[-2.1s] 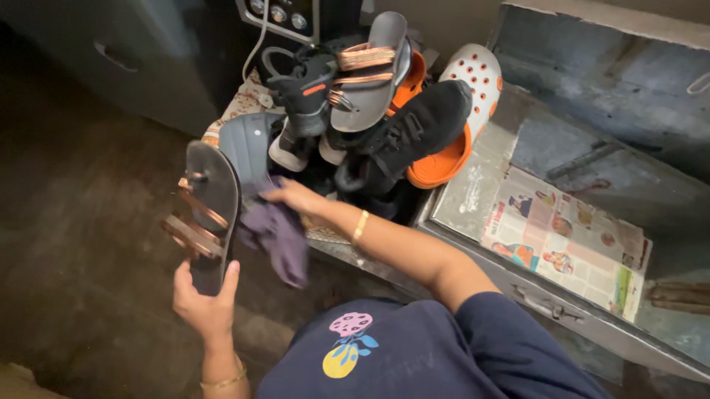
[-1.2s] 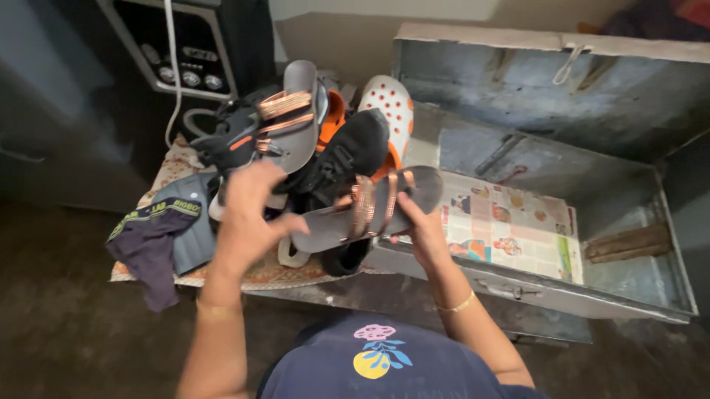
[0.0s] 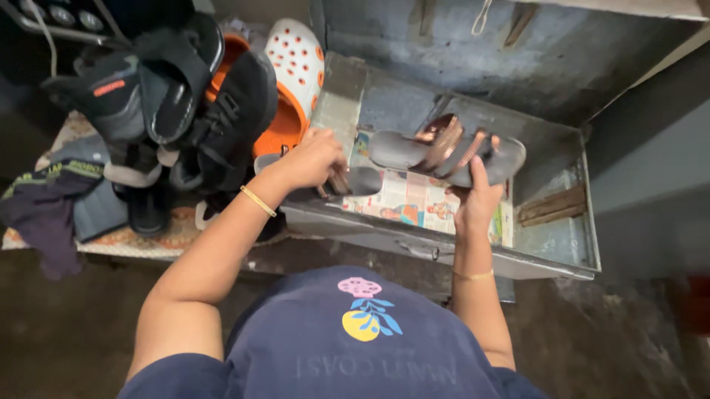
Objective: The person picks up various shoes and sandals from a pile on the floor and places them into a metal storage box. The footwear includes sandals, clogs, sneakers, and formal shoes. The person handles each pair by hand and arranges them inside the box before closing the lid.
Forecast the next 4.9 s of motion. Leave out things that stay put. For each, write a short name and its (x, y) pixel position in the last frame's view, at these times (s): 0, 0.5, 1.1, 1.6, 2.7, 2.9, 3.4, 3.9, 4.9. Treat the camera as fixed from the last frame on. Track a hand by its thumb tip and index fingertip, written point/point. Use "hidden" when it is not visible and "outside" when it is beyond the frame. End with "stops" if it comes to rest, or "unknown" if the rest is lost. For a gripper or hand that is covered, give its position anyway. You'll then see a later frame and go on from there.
gray sandal with copper straps: (448, 153) (411, 156) (386, 160) (397, 168) (358, 185) (348, 183) (420, 148) (409, 130) (391, 144)
gray sandal with copper straps: (322, 177) (315, 179) (314, 182) (323, 191) (330, 191) (328, 189) (405, 143) (395, 125) (380, 142)
left hand: (328, 174)/(341, 172) (340, 206)/(312, 138) (337, 209)/(317, 148) (311, 193)/(315, 183) (322, 214)/(300, 160) (322, 213)/(300, 161) (380, 182)/(362, 110) (389, 182)/(376, 152) (387, 192)/(369, 176)
right hand: (478, 158)/(481, 149) (434, 153)/(443, 146) (404, 154)/(414, 146) (420, 162)/(430, 154) (383, 158)/(394, 172) (355, 157)/(381, 169) (450, 129)/(446, 141) (427, 115)/(442, 126) (412, 169)/(412, 169)

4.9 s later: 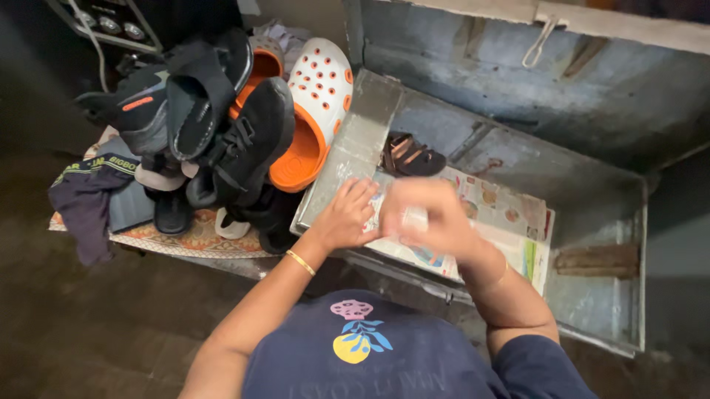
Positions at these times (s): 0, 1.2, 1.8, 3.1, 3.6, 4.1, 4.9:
black lace-up shoe: (244, 144) (244, 144) (228, 145) (41, 172) (39, 224) stops
black toe-post sandal: (206, 95) (206, 95) (206, 95) (206, 95) (202, 100) (314, 111) (239, 141)
dark sneaker with orange tab: (138, 106) (138, 106) (138, 106) (138, 106) (138, 106) (138, 106) outside
left hand: (382, 230)/(366, 209) (299, 280)/(307, 256) (183, 226)/(171, 197) (102, 225)/(79, 217) (129, 181)/(121, 186) (81, 142)/outside (1, 187)/outside
right hand: (391, 227)/(394, 225) (265, 238)/(284, 248) (167, 238)/(169, 229) (154, 235)/(155, 224) (172, 137)/(192, 134) (294, 153)/(301, 155) (234, 169)/(235, 170)

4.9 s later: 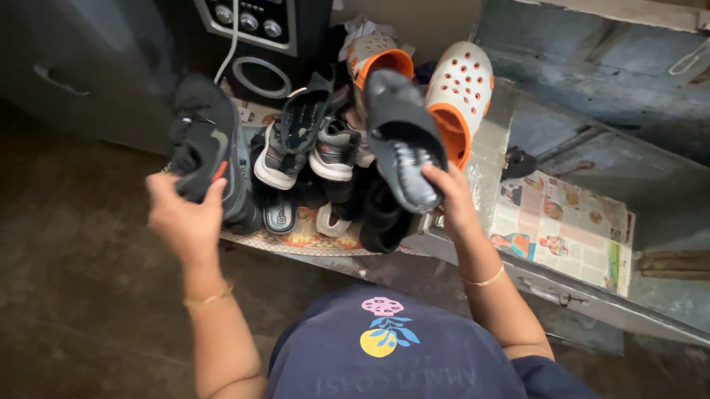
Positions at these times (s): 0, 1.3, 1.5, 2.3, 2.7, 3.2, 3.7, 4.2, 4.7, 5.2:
black toe-post sandal: (404, 140) (481, 176) (531, 177) (545, 189) (502, 211) (482, 234) (580, 232) (505, 161) (492, 145) (508, 144)
dark sneaker with orange tab: (204, 142) (234, 166) stops
black toe-post sandal: (304, 115) (338, 94) (430, 162) (452, 159) (449, 147) (458, 165) (585, 183) (488, 144) (480, 141) (488, 137)
left hand: (224, 183)/(183, 182) (353, 147)/(329, 107) (453, 195)/(441, 149) (450, 175)/(464, 148) (417, 154)/(461, 140) (431, 174)/(470, 169) (497, 226)/(476, 184) (519, 234)/(498, 206) (525, 224)/(505, 206) (523, 227)/(503, 213)
right hand: (429, 168)/(421, 168) (448, 230)/(459, 195) (490, 200)/(509, 183) (625, 232)/(611, 244) (556, 230)/(563, 215) (531, 257)/(502, 229) (573, 241)/(580, 222) (502, 166)/(496, 155) (507, 147)/(508, 127) (501, 164)/(492, 145)

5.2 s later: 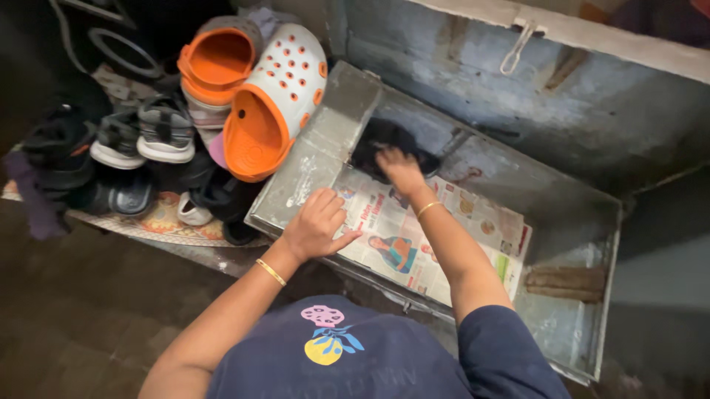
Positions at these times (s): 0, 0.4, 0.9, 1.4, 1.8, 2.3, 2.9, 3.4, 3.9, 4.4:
black toe-post sandal: (397, 151) (402, 148) (400, 185) stops
black toe-post sandal: (377, 142) (379, 144) (378, 175) stops
white and orange clog: (275, 102) (275, 102) (275, 102) (290, 136) (340, 157) (497, 293) (411, 315) (392, 308) (359, 296) (365, 299)
white and orange clog: (219, 58) (219, 58) (219, 58) (233, 86) (253, 65) (402, 232) (402, 251) (392, 253) (377, 240) (378, 242)
left hand: (360, 234)/(341, 219) (354, 239)/(337, 218) (265, 181)/(259, 161) (222, 95)/(186, 84) (204, 104)/(205, 69) (380, 209)/(380, 196) (374, 256)/(386, 252) (365, 263)/(385, 254) (350, 250)/(360, 240) (361, 261)/(364, 256)
right hand: (391, 170)/(383, 151) (378, 180)/(384, 156) (286, 164)/(306, 137) (297, 169)/(335, 142) (353, 191)/(368, 167) (499, 306)/(519, 316) (430, 302)/(447, 286) (406, 293)/(407, 297) (355, 276)/(371, 273) (407, 255)/(421, 262)

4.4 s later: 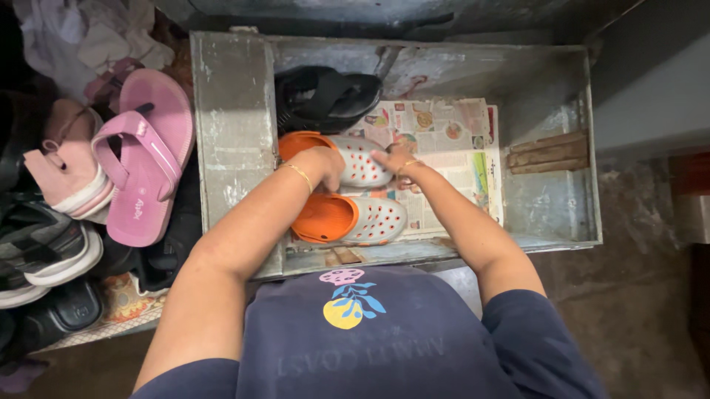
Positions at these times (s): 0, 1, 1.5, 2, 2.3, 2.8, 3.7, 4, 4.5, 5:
white and orange clog: (349, 219) (351, 210) (349, 178) stops
white and orange clog: (337, 160) (345, 157) (343, 161) (333, 138) stops
pink flip-flop: (146, 155) (146, 155) (146, 155) (146, 155) (97, 149) (118, 166) (352, 63) (330, 126) (278, 158) (260, 175)
pink flip-flop: hidden hidden hidden hidden hidden (110, 38) (242, 105) (253, 122) (262, 95) (232, 93)
left hand: (327, 188)/(328, 181) (309, 196)/(303, 192) (336, 176)/(338, 168) (260, 198)/(260, 189) (118, 157)/(105, 163) (120, 46)/(80, 16) (278, 74)/(271, 89) (226, 91)/(203, 82) (250, 129)/(220, 109) (225, 132)/(212, 137)
right hand: (371, 158)/(388, 156) (399, 201)/(409, 211) (375, 171)/(385, 176) (263, 198)/(258, 180) (155, 187)/(150, 145) (136, 157)/(123, 137) (405, 81)/(414, 78) (386, 132)/(375, 110) (275, 245)/(255, 236) (278, 221)/(304, 161)

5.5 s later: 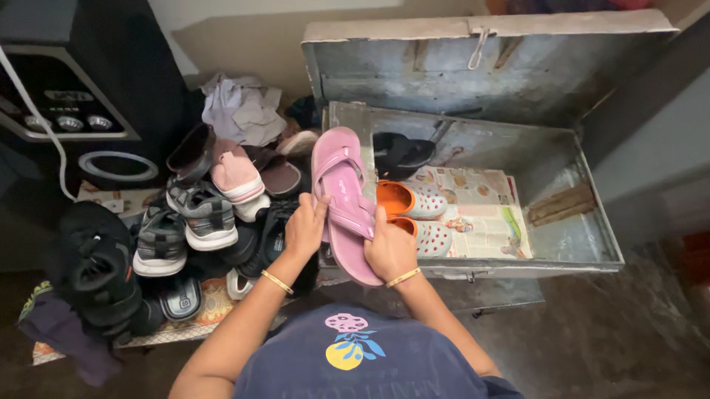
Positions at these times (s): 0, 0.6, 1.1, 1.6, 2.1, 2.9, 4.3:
pink flip-flop: (351, 227) (348, 215) (429, 234) (482, 190) (464, 177) stops
pink flip-flop: (336, 168) (341, 152) (443, 179) (460, 190) (442, 174) stops
pink sneaker with white sole: (235, 173) (235, 173) (235, 173) (235, 173) (235, 173) (235, 173) (264, 155)
pink sneaker with white sole: (297, 144) (297, 144) (297, 144) (297, 144) (297, 144) (297, 144) (337, 91)
left hand: (326, 198)/(312, 205) (310, 191)/(312, 193) (414, 201)/(406, 199) (439, 212)/(432, 182) (430, 209)/(426, 181) (351, 226)/(337, 214) (273, 217)/(273, 170)
right hand: (370, 232)/(380, 206) (358, 225)/(377, 186) (442, 212)/(432, 205) (471, 187)/(473, 182) (469, 161)/(458, 158) (355, 219)/(351, 211) (364, 77)/(379, 72)

